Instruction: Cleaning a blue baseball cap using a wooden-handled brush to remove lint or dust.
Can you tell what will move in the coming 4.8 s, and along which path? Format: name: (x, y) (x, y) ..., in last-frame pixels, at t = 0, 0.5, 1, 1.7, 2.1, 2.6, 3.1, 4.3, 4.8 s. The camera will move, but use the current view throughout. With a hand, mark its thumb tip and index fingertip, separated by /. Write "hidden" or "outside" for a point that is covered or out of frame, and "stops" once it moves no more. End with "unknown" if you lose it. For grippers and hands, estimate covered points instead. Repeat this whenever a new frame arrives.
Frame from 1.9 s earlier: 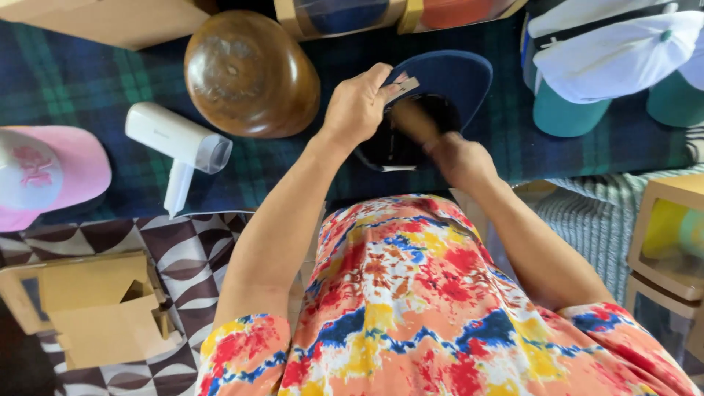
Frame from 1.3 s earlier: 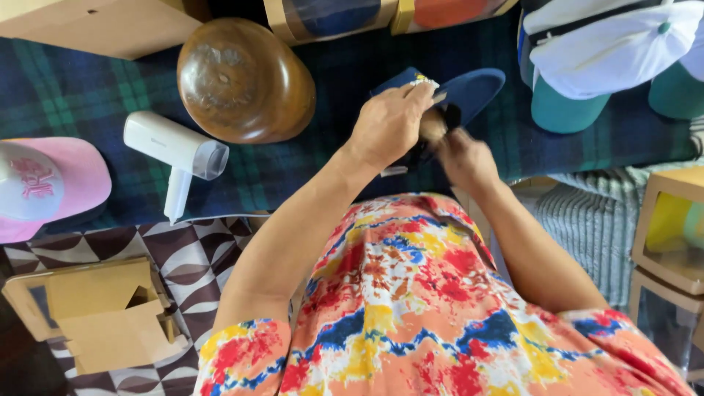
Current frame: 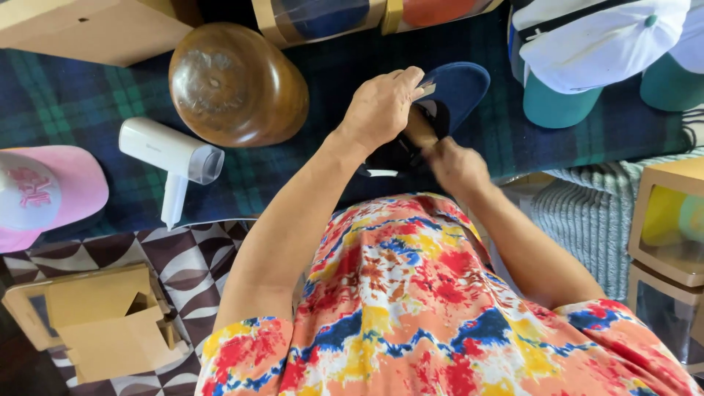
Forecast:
blue baseball cap: (429, 113) (429, 115) (428, 116) (401, 90) (399, 98) (410, 122) (405, 123) (395, 113) (393, 111)
wooden-handled brush: (421, 132) (402, 151) (401, 182) (449, 128) (404, 125) (445, 107) (403, 163) (440, 74) (390, 117)
left hand: (416, 89)/(410, 94) (421, 86)/(412, 89) (414, 81)/(404, 89) (363, 144)/(348, 128) (355, 159)/(349, 153) (371, 164)/(359, 156) (374, 169)/(364, 165) (350, 139)/(334, 124) (381, 173)/(369, 163)
right hand: (427, 150)/(442, 154) (415, 166)/(415, 168) (420, 203)/(435, 195) (466, 159)/(464, 166) (416, 160)/(419, 165) (453, 135)/(467, 140) (415, 183)/(427, 186) (455, 101)/(471, 94) (415, 154)/(413, 137)

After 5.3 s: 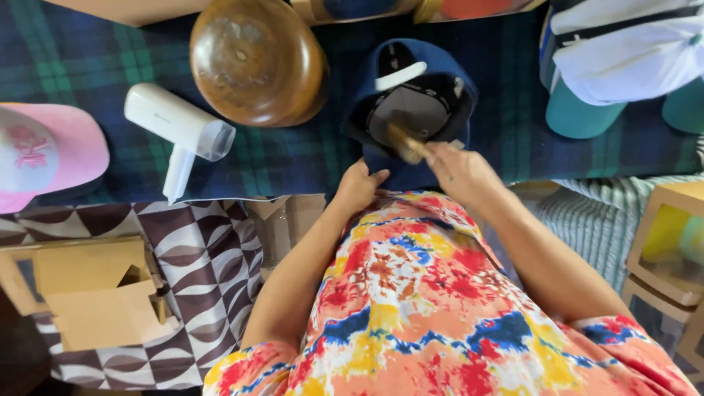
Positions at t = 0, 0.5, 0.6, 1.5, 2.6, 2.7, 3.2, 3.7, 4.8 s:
blue baseball cap: (409, 110) (431, 107) (424, 105) (439, 105) (410, 128) (410, 129) (412, 125) (411, 114) (413, 110)
wooden-handled brush: (405, 143) (422, 127) (398, 141) (422, 119) (407, 138) (430, 100) (399, 148) (446, 95) (409, 143)
left hand: (386, 168)/(378, 156) (390, 165)/(384, 151) (390, 161)/(383, 148) (388, 163)/(379, 151) (367, 135)/(364, 119) (361, 133)/(356, 116) (366, 132)/(364, 113) (387, 93)/(393, 70) (372, 142)/(361, 133)
right hand: (431, 158)/(426, 149) (435, 160)/(437, 145) (421, 170)/(419, 152) (445, 152)/(437, 137) (430, 157)/(436, 157) (445, 127)/(455, 129) (413, 169)/(421, 160) (448, 126)/(463, 126) (425, 172)/(431, 168)

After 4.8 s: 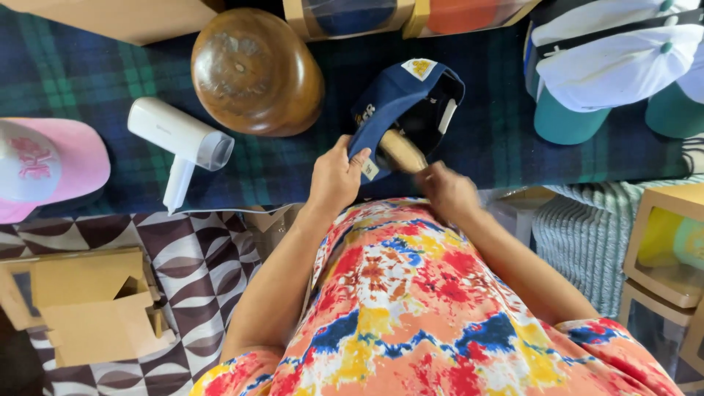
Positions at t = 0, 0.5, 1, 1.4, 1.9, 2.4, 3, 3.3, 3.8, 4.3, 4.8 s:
blue baseball cap: (407, 119) (410, 122) (398, 129) (415, 109) (402, 111) (422, 113) (430, 114) (432, 116) (434, 122) (437, 123) (436, 128)
wooden-handled brush: (405, 153) (431, 128) (412, 150) (416, 149) (394, 164) (402, 146) (404, 154) (408, 159) (395, 179) (450, 138) (392, 181)
left hand: (368, 149)/(358, 141) (373, 151)/(364, 145) (360, 139)/(346, 124) (385, 125)/(363, 96) (364, 98)/(357, 102) (407, 86)/(393, 90) (419, 84)/(403, 91) (429, 89)/(417, 89) (429, 89)/(415, 100) (438, 101)/(426, 107) (438, 98)/(426, 101)
right hand: (421, 180)/(427, 176) (438, 152)/(452, 156) (432, 173)/(444, 171) (431, 172)/(441, 169) (428, 184)/(425, 165) (423, 165)/(439, 167) (422, 176)/(441, 172) (432, 180)/(439, 177) (413, 196)/(423, 187) (458, 164)/(467, 171) (411, 204)/(417, 188)

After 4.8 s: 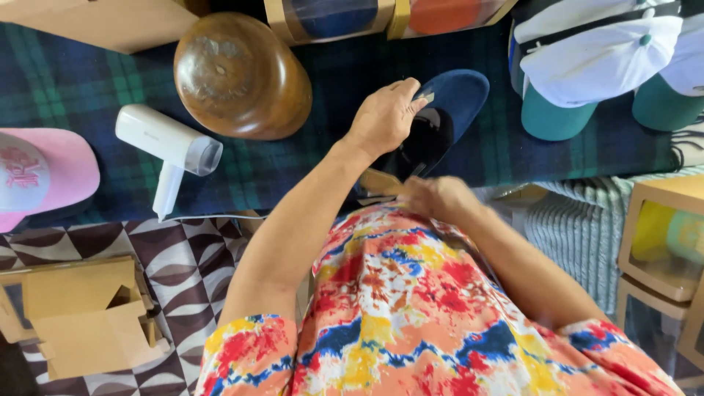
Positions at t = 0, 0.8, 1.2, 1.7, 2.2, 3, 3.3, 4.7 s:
blue baseball cap: (426, 130) (435, 123) (430, 125) (432, 123) (414, 123) (395, 116) (405, 125) (389, 130)
wooden-handled brush: (384, 184) (402, 161) (390, 176) (397, 162) (419, 135) (431, 116) (398, 155) (423, 129)
left hand: (426, 99)/(415, 103) (428, 96)/(409, 106) (421, 90)/(400, 101) (423, 92)/(403, 101) (394, 92)/(385, 100) (360, 172)/(354, 162) (363, 174)/(354, 179) (357, 184)/(347, 182)
right hand: (403, 206)/(409, 189) (422, 181)/(420, 182) (413, 193)/(429, 191) (422, 177)/(422, 185) (448, 170)/(440, 160) (446, 157)/(452, 139) (412, 181)/(412, 173) (441, 165)/(445, 156)

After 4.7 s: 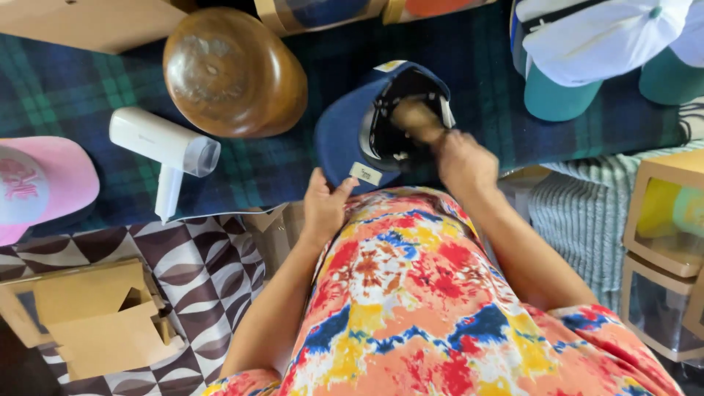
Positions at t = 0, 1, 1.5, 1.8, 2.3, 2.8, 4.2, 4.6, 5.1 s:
blue baseball cap: (385, 126) (397, 113) (385, 115) (387, 114) (417, 112) (405, 117) (391, 112) (391, 117) (397, 91)
wooden-handled brush: (420, 123) (426, 85) (376, 145) (377, 151) (409, 131) (396, 134) (399, 127) (387, 156) (443, 100)
left hand: (356, 182)/(346, 180) (351, 159)/(343, 145) (370, 174)/(360, 159) (368, 169)/(358, 155) (364, 167)/(361, 158) (364, 166)/(364, 160) (358, 141)/(362, 106) (352, 138)/(362, 101) (356, 102)/(348, 56)
right hand: (439, 159)/(443, 150) (449, 111)/(455, 93) (403, 166)/(398, 157) (410, 170)/(404, 159) (424, 156)/(425, 144) (418, 153)/(413, 137) (419, 147)/(426, 141) (413, 168)/(421, 165) (455, 129)/(465, 132)

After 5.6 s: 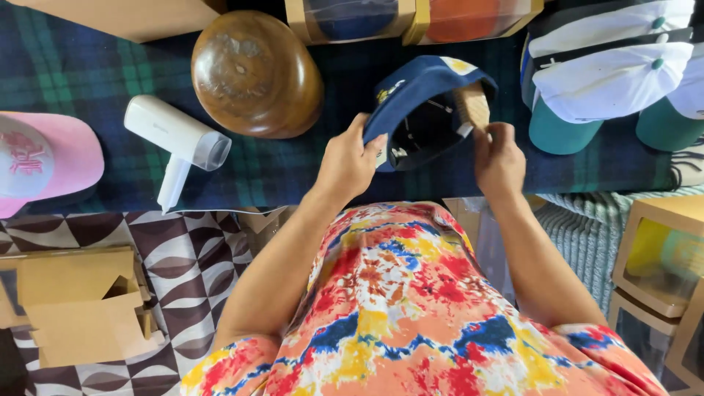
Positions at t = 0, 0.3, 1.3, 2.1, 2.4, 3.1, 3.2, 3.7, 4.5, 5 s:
blue baseball cap: (426, 112) (410, 109) (428, 112) (412, 117) (425, 148) (430, 148) (421, 153) (425, 154) (414, 163) (429, 97)
wooden-handled brush: (474, 108) (398, 141) (413, 143) (403, 138) (390, 138) (382, 142) (453, 79) (383, 146) (437, 100) (474, 124)
left hand: (377, 133)/(368, 120) (389, 96)/(392, 64) (416, 94)/(417, 90) (368, 133)/(364, 115) (371, 164)/(361, 149) (379, 179)/(367, 158) (379, 181)/(365, 157) (381, 184)/(365, 162) (372, 146)/(366, 125) (369, 129)/(360, 114)
right hand: (474, 134)/(483, 136) (418, 166)/(434, 164) (414, 170)/(430, 165) (427, 171)/(425, 175) (419, 155)/(423, 165) (407, 163)/(422, 171) (439, 122)/(440, 130) (415, 143)/(420, 155) (446, 125)/(446, 145) (473, 157)/(474, 171)

